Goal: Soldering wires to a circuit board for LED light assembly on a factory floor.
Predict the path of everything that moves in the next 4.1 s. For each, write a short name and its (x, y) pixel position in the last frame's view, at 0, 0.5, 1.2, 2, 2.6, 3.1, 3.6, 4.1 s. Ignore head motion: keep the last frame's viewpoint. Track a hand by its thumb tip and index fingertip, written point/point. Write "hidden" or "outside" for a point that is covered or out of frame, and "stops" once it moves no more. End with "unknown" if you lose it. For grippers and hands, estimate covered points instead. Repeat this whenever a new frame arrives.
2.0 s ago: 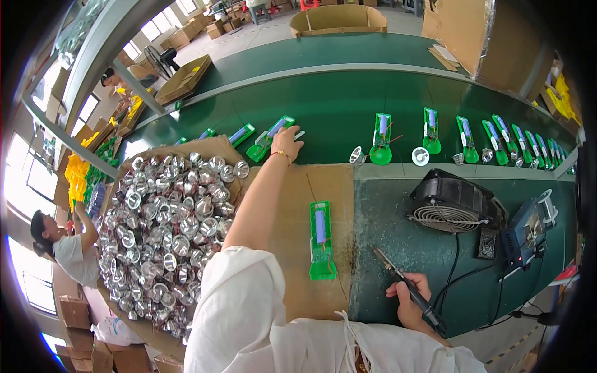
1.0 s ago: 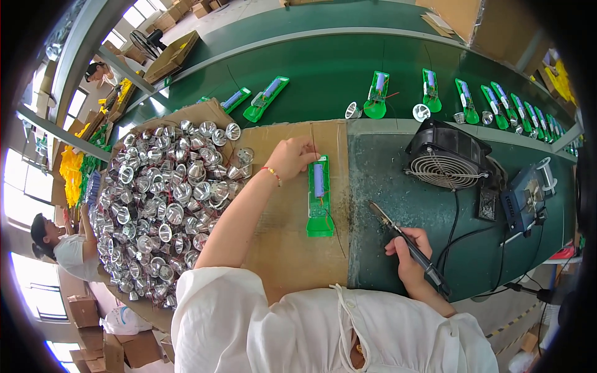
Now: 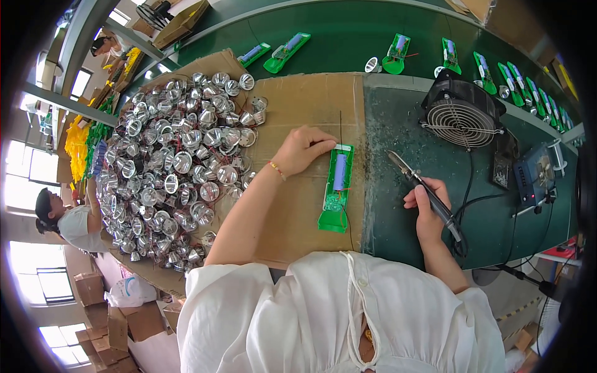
soldering iron: (430, 197) (429, 195) (428, 203) (423, 231) (428, 229) (404, 241) stops
silver LED reflector with wires: hidden hidden hidden hidden (309, 220) (312, 232) (321, 241) (323, 239)
left hand: (334, 143)/(333, 141) (336, 147)/(332, 144) (282, 154)/(261, 134) (292, 195)/(275, 182) (293, 209)/(287, 202) (316, 211)/(316, 205) (328, 214)/(324, 215) (329, 213)/(325, 215)
right hand: (421, 185)/(420, 180) (418, 182)/(416, 178) (414, 194)/(420, 185) (410, 228)/(421, 215) (411, 224)/(420, 220) (390, 238)/(397, 228) (383, 233)/(390, 227) (391, 230)/(396, 226)

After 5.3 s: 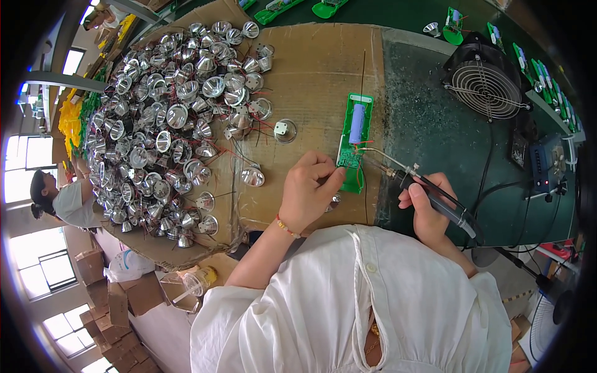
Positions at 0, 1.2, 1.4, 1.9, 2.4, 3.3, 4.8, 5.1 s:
soldering iron: (427, 194) (453, 182) (456, 172) (451, 189) (427, 203) (433, 199) (427, 194) (440, 188)
green lamp housing with battery: (328, 7) (355, 57) (358, 126) (355, 138) stops
silver LED reflector with wires: (333, 200) (416, 22) stops
silver LED reflector with wires: (285, 130) (285, 130) (285, 130) (303, 162) hidden hidden hidden hidden
left hand: (341, 171)/(338, 173) (352, 97)/(343, 69) (346, 159)/(328, 132) (315, 138)/(310, 139) (339, 169)/(332, 172) (342, 165)/(334, 168) (340, 162)/(333, 166) (338, 166)/(331, 165)
right hand: (414, 183)/(416, 182) (440, 168)/(443, 168) (446, 162)/(448, 162) (441, 177)/(443, 176) (410, 192)/(415, 187) (417, 187)/(422, 184) (410, 185)/(414, 179) (428, 179)/(432, 174)

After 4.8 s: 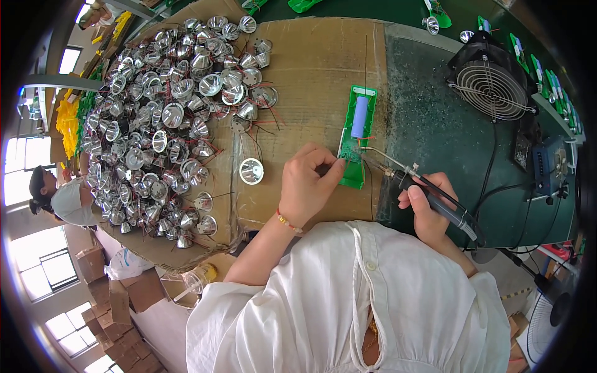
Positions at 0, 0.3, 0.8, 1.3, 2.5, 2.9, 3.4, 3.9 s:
soldering iron: (429, 196) (442, 190) (449, 180) (449, 181) (449, 185) (449, 184) (450, 178) (447, 189)
green lamp housing with battery: (356, 137) (359, 135) (391, 18) (416, 6) stops
green lamp housing with battery: (304, 4) (304, 4) (304, 4) (304, 4) (347, 47) (348, 74) (355, 108) (355, 108)
silver LED reflector with wires: hidden hidden (366, 40) (383, 8) stops
silver LED reflector with wires: hidden hidden hidden hidden hidden hidden (244, 142) (274, 137)
left hand: (340, 161)/(333, 165) (339, 166)/(331, 164) (364, 24)/(348, 16) (311, 29)/(309, 29) (322, 85)/(318, 63) (331, 124)/(328, 90) (260, 153)/(248, 156) (257, 154)/(256, 151)
right hand: (412, 186)/(416, 180) (430, 180)/(435, 175) (439, 169)/(442, 168) (432, 167)/(436, 166) (429, 166)/(433, 165) (433, 166)/(435, 165) (442, 162)/(442, 161) (433, 177)/(436, 173)

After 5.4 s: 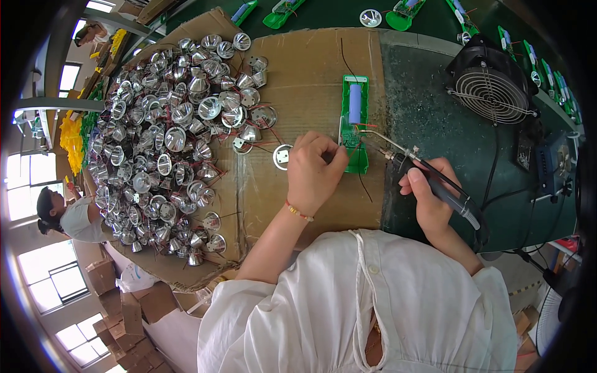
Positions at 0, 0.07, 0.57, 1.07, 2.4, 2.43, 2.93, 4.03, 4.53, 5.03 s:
soldering iron: (430, 182) (430, 183) (432, 186) (430, 186) (432, 186) (432, 185) (442, 187) (450, 183) (455, 180) (461, 174)
left hand: (340, 148)/(335, 153) (340, 149)/(335, 154) (338, 147)/(335, 147) (343, 156)/(341, 154) (347, 155)/(342, 157) (347, 155)/(342, 157) (347, 153)/(342, 155) (346, 150)/(337, 153) (363, 141)/(332, 147) (356, 144)/(346, 142)
right hand: (412, 170)/(416, 166) (413, 172)/(417, 167) (415, 174)/(418, 170) (411, 175)/(415, 172) (415, 173)/(420, 169) (415, 173)/(419, 169) (422, 173)/(425, 168) (439, 171)/(440, 168) (443, 164)/(443, 162) (450, 160)/(448, 161)

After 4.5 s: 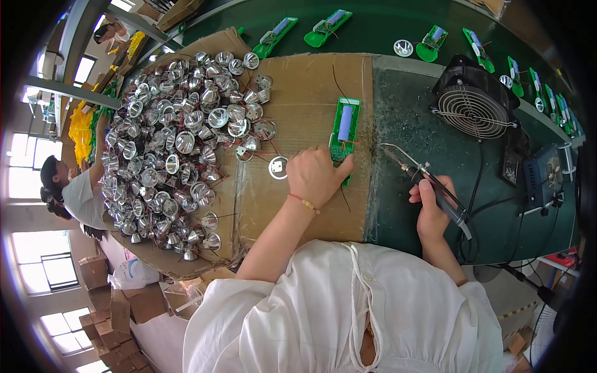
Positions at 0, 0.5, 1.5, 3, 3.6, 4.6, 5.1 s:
soldering iron: (436, 193) (444, 188) (445, 180) (431, 193) (431, 206) (402, 201) (402, 200)
green lamp housing with battery: (343, 140) (353, 143) (96, 168) hidden hidden hidden hidden
green lamp housing with battery: (327, 28) (327, 28) (327, 28) (336, 112) (336, 150) stops
silver LED reflector with wires: (279, 168) (279, 168) (279, 168) (279, 168) hidden (315, 207) (314, 207)
left hand: (352, 157)/(323, 162) (344, 159)/(336, 158) (99, 166)/(97, 175) (341, 149)/(334, 120) (296, 173)/(296, 169) (328, 177)/(319, 183) (329, 177)/(320, 183)
right hand: (424, 178)/(425, 177) (433, 176)/(431, 176) (432, 162)/(429, 167) (417, 182)/(419, 179) (419, 195)/(423, 189) (381, 190)/(387, 186) (382, 188)/(387, 188)

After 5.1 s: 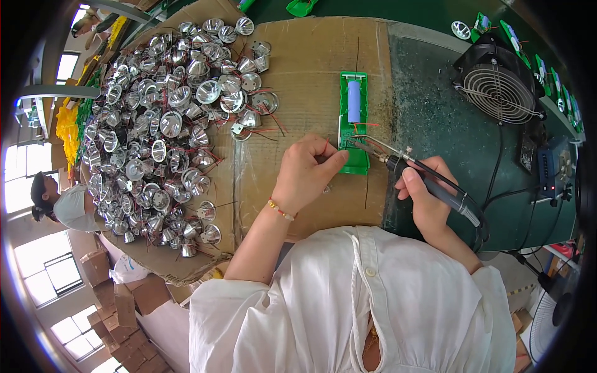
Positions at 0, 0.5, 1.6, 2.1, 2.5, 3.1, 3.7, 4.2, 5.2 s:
soldering iron: (428, 184) (442, 187) (431, 191) (445, 187) (454, 184) (455, 182) (456, 179) (420, 188) (434, 187)
green lamp housing with battery: (353, 122) (353, 122) (353, 122) (353, 122) (381, 47) outside stops
green lamp housing with battery: (302, 6) (302, 6) (302, 6) (302, 6) (302, 6) (348, 35) (368, 124) stops
silver LED reflector with wires: (326, 188) (325, 189) (336, 192) (334, 190) (362, 104) (385, 13) stops
silver LED reflector with wires: hidden hidden hidden hidden (246, 125) (246, 125) (262, 131) (277, 137) (279, 137)
silver LED reflector with wires: (264, 102) (264, 102) (264, 102) (264, 102) (264, 102) (264, 102) (268, 107) (292, 108) (292, 108)
left hand: (344, 154)/(332, 160) (340, 151)/(330, 160) (348, 153)/(341, 155) (346, 151)/(340, 154) (374, 67)/(368, 66) (351, 68)/(339, 43) (279, 114)/(279, 111) (346, 157)/(341, 157) (349, 146)/(342, 152)
right hand: (407, 169)/(410, 169) (424, 171)/(424, 166) (407, 179)/(413, 175) unknown

